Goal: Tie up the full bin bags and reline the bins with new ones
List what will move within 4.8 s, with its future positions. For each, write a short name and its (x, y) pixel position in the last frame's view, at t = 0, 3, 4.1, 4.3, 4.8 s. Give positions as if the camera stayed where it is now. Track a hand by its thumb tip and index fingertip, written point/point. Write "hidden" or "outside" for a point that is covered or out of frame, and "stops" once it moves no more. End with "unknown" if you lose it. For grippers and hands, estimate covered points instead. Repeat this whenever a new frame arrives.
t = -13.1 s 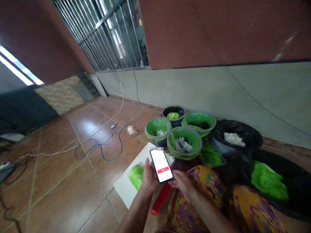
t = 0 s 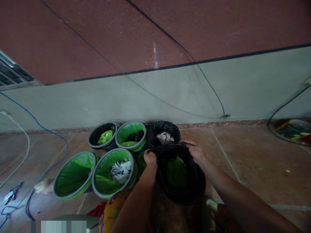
black bin bag with red drawstring: (178, 172) (182, 175) (196, 194) (197, 192) (193, 193)
left hand: (151, 154)/(152, 149) (169, 187)/(171, 183) (181, 170)/(182, 167) (183, 162)/(185, 160) (183, 153)/(183, 145)
right hand: (185, 144)/(183, 143) (183, 158)/(180, 158) (190, 151)/(189, 151) (187, 154)/(184, 154) (179, 167)/(181, 173)

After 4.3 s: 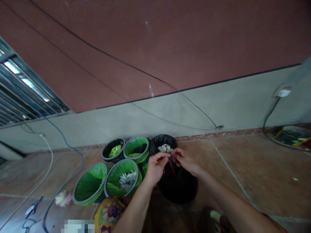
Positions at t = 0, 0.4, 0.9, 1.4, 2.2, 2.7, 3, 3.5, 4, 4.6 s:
left hand: (167, 157)/(169, 156) (170, 154)/(171, 148) (174, 173)/(178, 179) (163, 164)/(164, 169) (172, 160)/(172, 166) (169, 161)/(172, 165) (174, 165)/(176, 169) (171, 161)/(174, 168) (171, 168)/(174, 166) (170, 166)/(173, 165)
right hand: (171, 153)/(171, 155) (166, 162)/(170, 168) (168, 154)/(169, 158) (188, 181)/(190, 176) (176, 163)/(177, 168) (173, 163)/(175, 167) (170, 161)/(169, 164) (174, 168)/(170, 159) (182, 168)/(180, 168) (171, 165)/(169, 167)

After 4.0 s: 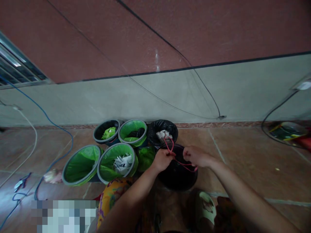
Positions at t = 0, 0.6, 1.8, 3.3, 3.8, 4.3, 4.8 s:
left hand: (173, 157)/(176, 156) (173, 156)/(176, 155) (172, 154)/(175, 154) (172, 153)/(172, 158) (180, 159)/(180, 160) (175, 157)/(178, 160) (172, 155)/(173, 156)
right hand: (185, 158)/(184, 158) (174, 155)/(172, 157) (179, 150)/(174, 150) unknown

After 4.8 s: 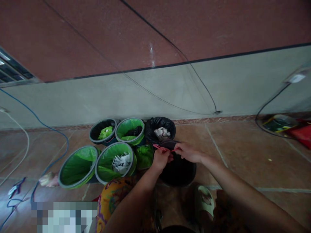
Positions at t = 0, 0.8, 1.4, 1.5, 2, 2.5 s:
left hand: (171, 152)/(171, 153) (170, 155)/(172, 153) (170, 152)/(171, 153) (170, 152)/(172, 154) (171, 154)/(172, 157) (174, 158)/(173, 159)
right hand: (176, 152)/(175, 154) (178, 148)/(173, 148) (174, 154)/(171, 156) (174, 154)/(171, 155) (176, 152)/(173, 154) (178, 150)/(175, 152)

